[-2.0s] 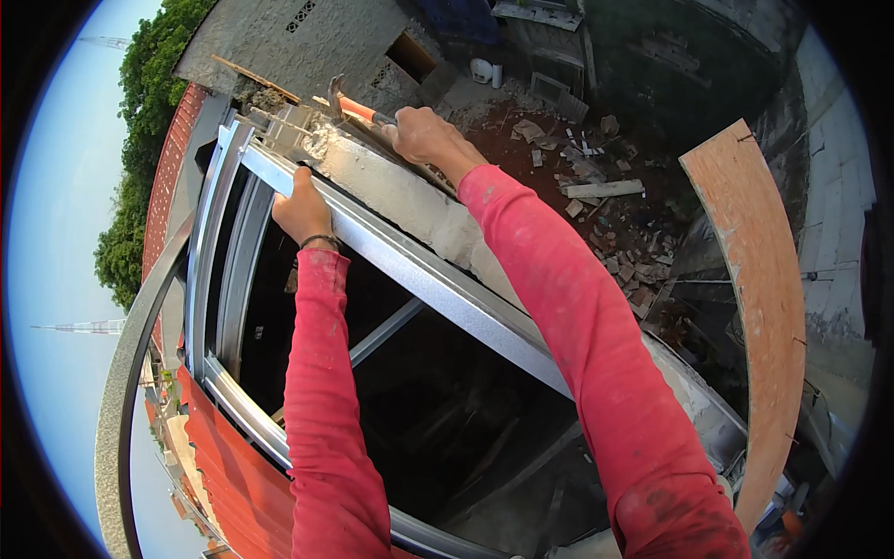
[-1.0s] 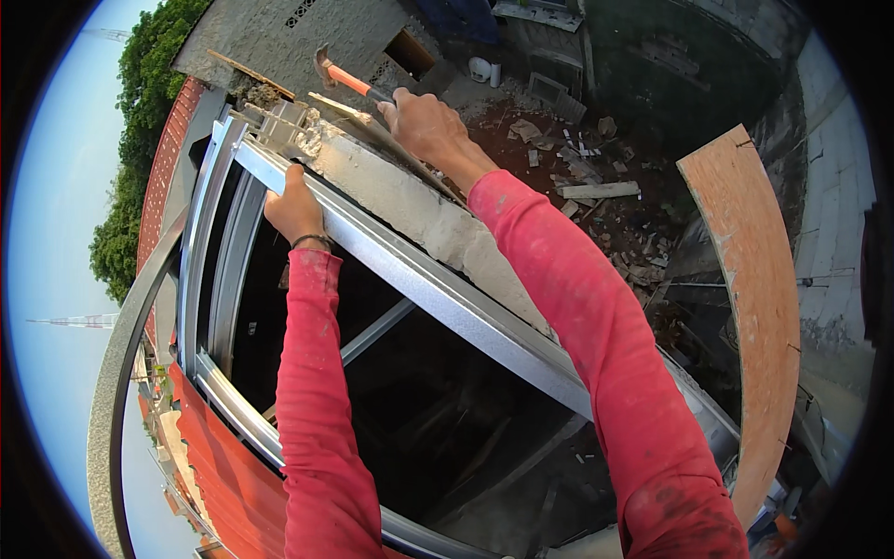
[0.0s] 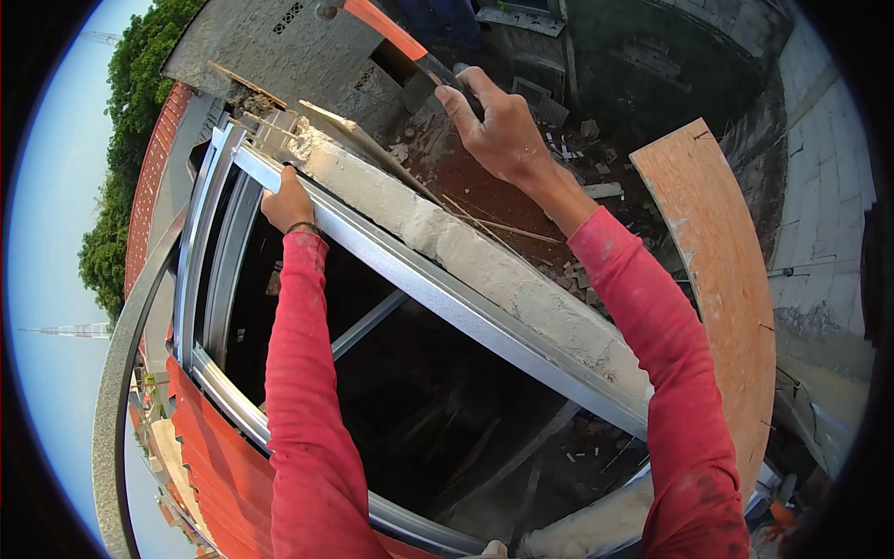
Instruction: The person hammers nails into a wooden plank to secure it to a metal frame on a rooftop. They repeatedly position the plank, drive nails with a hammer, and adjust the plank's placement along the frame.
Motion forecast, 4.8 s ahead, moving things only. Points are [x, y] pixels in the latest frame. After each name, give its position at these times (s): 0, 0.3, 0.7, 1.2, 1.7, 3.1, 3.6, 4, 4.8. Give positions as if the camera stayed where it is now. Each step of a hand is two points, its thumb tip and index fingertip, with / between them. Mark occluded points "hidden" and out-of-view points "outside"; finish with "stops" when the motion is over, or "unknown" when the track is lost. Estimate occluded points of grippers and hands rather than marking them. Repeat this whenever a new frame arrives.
claw hammer with orange and black handle: [398, 38] [808, 122] [799, 274] [357, 77] [314, 78] [564, 115] [810, 400] [776, 445] [709, 476]
long plywood plank with nails: [732, 307] [732, 307] [732, 307] [732, 307] [732, 307] [732, 307] [732, 307] [732, 307] [734, 373]
left hand: [288, 166]/[285, 176] [284, 169]/[279, 182] [284, 166]/[280, 187] [295, 168]/[298, 178] [292, 173]/[297, 175] [284, 165]/[286, 188] [278, 150]/[267, 170] [292, 157]/[275, 166] [698, 369]/[724, 362]
right hand: [437, 101]/[455, 102] [785, 189]/[779, 212] [785, 340]/[788, 318] [389, 96]/[392, 82] [335, 107]/[340, 81] [624, 216]/[624, 181] [795, 418]/[789, 426] [768, 458]/[767, 456] [692, 495]/[710, 489]

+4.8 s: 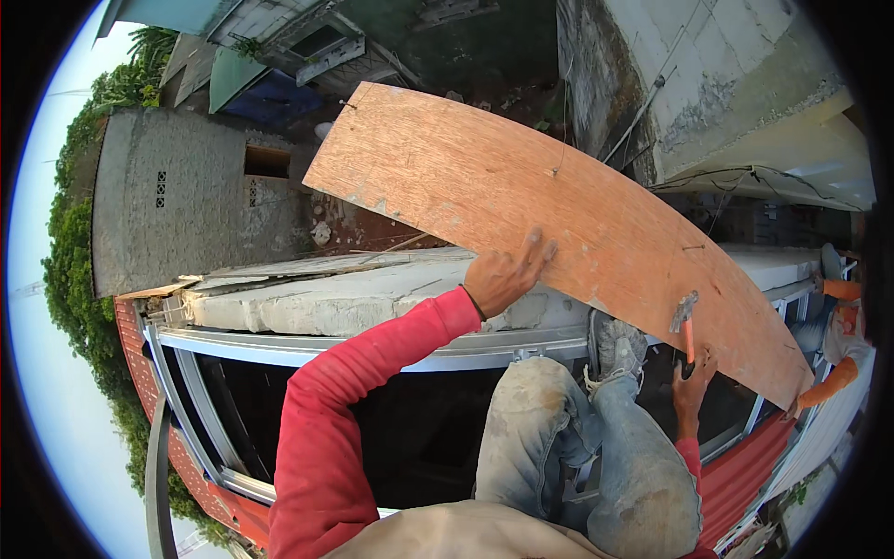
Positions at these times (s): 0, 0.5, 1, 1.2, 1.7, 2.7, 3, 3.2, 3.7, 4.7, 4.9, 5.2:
claw hammer with orange and black handle: [689, 335] [699, 325] [708, 320] [716, 325] [762, 333] [720, 290] [740, 279] [777, 278] [752, 230] [622, 208] [606, 222] [645, 238]
long plywood plank with nails: [601, 231] [612, 249] [582, 233] [579, 236] [565, 233] [500, 291] [510, 310] [532, 307] [698, 294] [700, 261] [697, 250] [490, 264]
left hand: [522, 266]/[548, 239] [471, 170]/[463, 160] [382, 132]/[362, 139] [411, 143]/[383, 135] [478, 255]/[458, 229] [473, 309]/[455, 286] [460, 324]/[420, 304] [454, 316]/[410, 296] [360, 286]/[314, 280] [320, 257]/[293, 243] [319, 265]/[305, 255] [357, 265]/[340, 255]
right hand: [682, 365]/[699, 348] [701, 353]/[709, 348] [713, 346]/[720, 330] [719, 349]/[730, 332] [750, 349]/[755, 337] [708, 319]/[720, 325] [721, 321]/[740, 290] [744, 320]/[759, 294] [723, 307]/[755, 301] [644, 264]/[683, 250] [653, 262]/[683, 255] [650, 266]/[669, 264]

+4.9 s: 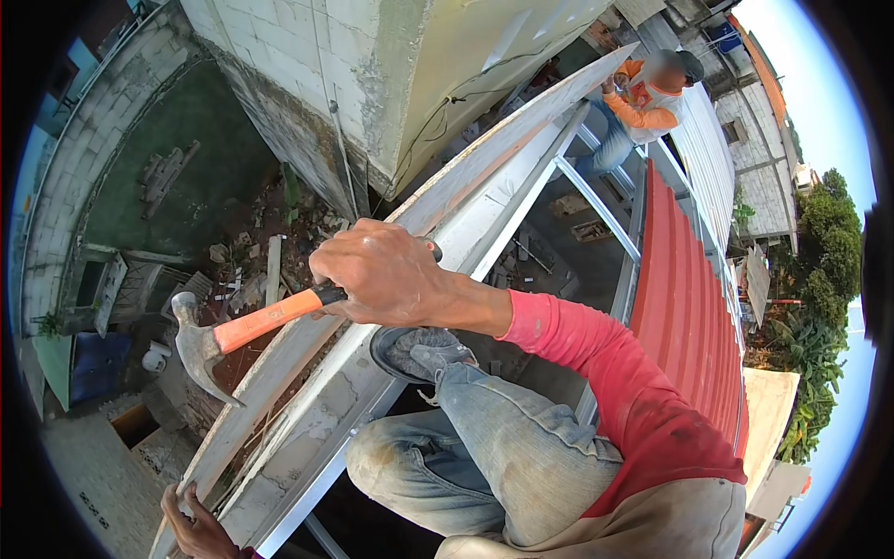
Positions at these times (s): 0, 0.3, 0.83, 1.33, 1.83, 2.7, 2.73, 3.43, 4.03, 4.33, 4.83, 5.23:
claw hammer with orange and black handle: [263, 320] [321, 288] [273, 285] [266, 295] [277, 287] [281, 280] [279, 281] [302, 260] [351, 202] [372, 186] [387, 165] [369, 188]
long plywood plank with nails: [405, 231] [248, 411] [352, 270] [363, 261] [364, 265] [382, 236] [379, 239] [336, 287] [247, 366] [217, 396] [215, 394] [221, 385]
left hand: [184, 487]/[172, 487] [203, 468]/[187, 470] [163, 499]/[156, 506] [166, 479]/[178, 460] [174, 463]/[192, 447] [176, 453]/[189, 436] [177, 454]/[189, 436] [172, 465]/[192, 441] [177, 466]/[195, 448] stops
right hand: [334, 302]/[345, 275] [345, 302]/[351, 288] [328, 292]/[347, 261] [319, 301]/[342, 270] [329, 297]/[354, 266] [328, 286]/[358, 255] [327, 288]/[357, 253] [342, 273]/[369, 247] [373, 237]/[380, 219] [383, 216]/[397, 206] [399, 192]/[415, 184] [378, 222]/[386, 209]

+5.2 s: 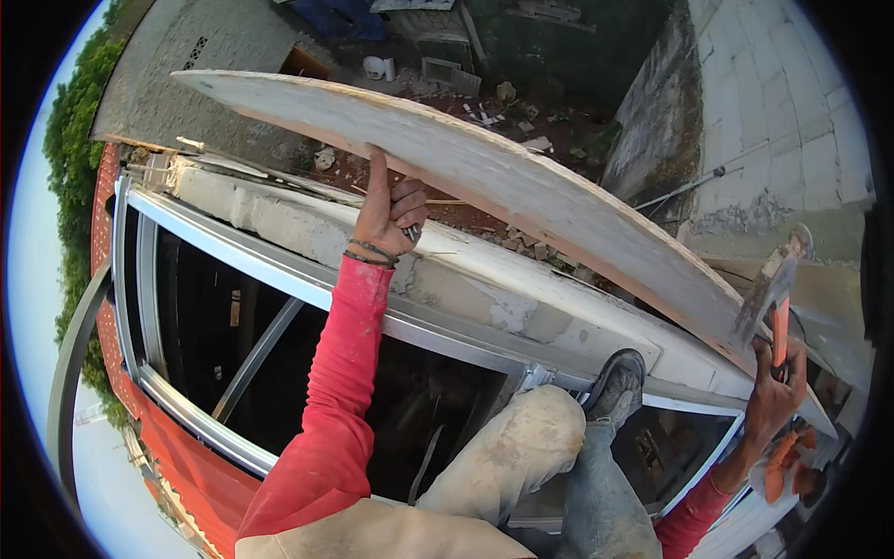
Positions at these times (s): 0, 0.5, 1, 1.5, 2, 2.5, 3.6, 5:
claw hammer with orange and black handle: [781, 323] [738, 293] [737, 289] [705, 309] [658, 291] [652, 274] [588, 289] [546, 190]
long plywood plank with nails: [566, 217] [696, 315] [696, 310] [689, 312] [612, 293] [491, 242] [461, 274] [432, 246]
left hand: [363, 149]/[397, 171] [348, 154]/[391, 165] [350, 149]/[391, 164] [334, 148]/[387, 163] [356, 174]/[384, 169] [332, 188]/[365, 196] [485, 292]/[472, 279] [509, 280]/[507, 279]
right hand: [759, 338]/[769, 342] [744, 336]/[761, 347] [745, 331]/[764, 350] [727, 347]/[749, 353] [680, 342]/[709, 324] [657, 325]/[675, 319] [607, 339]/[630, 324] [574, 231]/[577, 228]

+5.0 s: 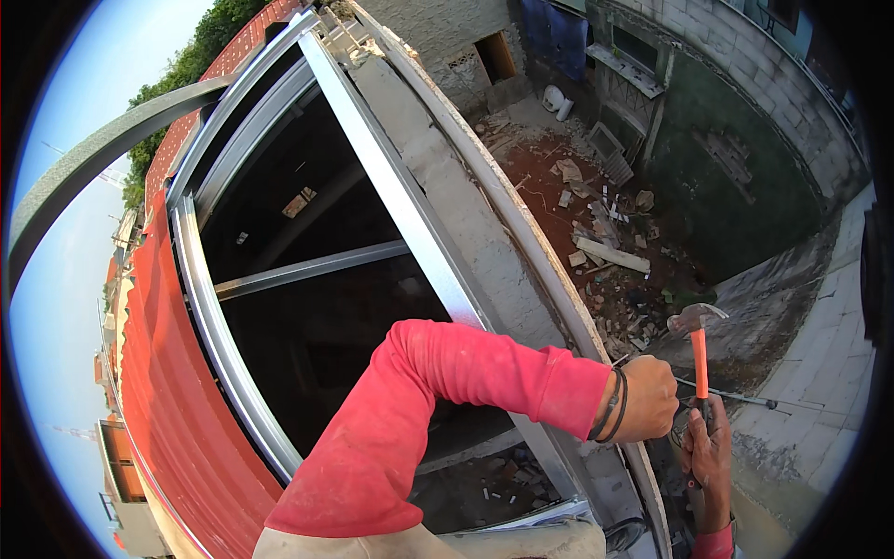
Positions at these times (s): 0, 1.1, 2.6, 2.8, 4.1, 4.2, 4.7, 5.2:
claw hammer with orange and black handle: [700, 363] [722, 455] [726, 442] [720, 436] [707, 428] [714, 460] [714, 477] [708, 483]
long plywood plank with nails: [587, 335] [603, 319] [605, 284] [597, 292] [583, 300] [591, 294] [604, 288] [588, 303]
left hand: [634, 421]/[632, 419] [652, 383]/[649, 380] [660, 380]/[658, 378] [658, 380]/[656, 377] [642, 374]/[642, 371] [645, 373]/[645, 371] [620, 381]/[648, 368] [641, 375]/[641, 374]
right hand: [695, 413]/[695, 409] [668, 503]/[681, 504] [668, 506]/[694, 493] [665, 510]/[692, 494] [686, 484]/[689, 490] [685, 514]/[691, 517] [674, 522]/[687, 527] [669, 524]/[683, 523]

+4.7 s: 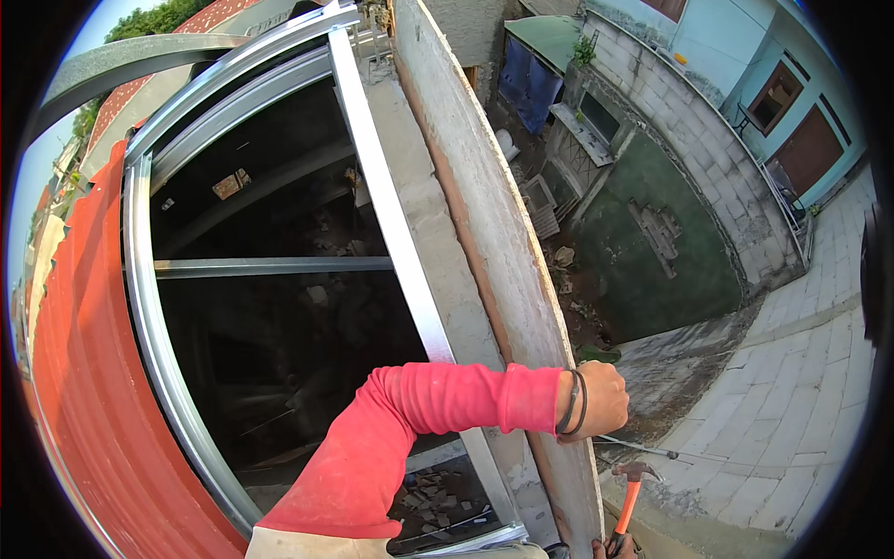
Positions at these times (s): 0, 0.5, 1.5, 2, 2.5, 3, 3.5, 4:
claw hammer with orange and black handle: [629, 506] [624, 510] [619, 515] [623, 509] [625, 484] [620, 482] [580, 448] hidden
long plywood plank with nails: [542, 349] [528, 361] [517, 368] [552, 457] stops
left hand: [555, 429]/[579, 420] [576, 425]/[576, 425] [573, 421]/[571, 419] [540, 411]/[561, 412] [542, 414]/[560, 406] [534, 410]/[553, 403] stops
right hand: [597, 541]/[609, 545] [594, 542]/[605, 542] [588, 552]/[601, 554] [583, 546]/[603, 550] [612, 517]/[608, 515] [614, 496]/[612, 491] [574, 394]/[577, 406] [568, 370]/[556, 381]

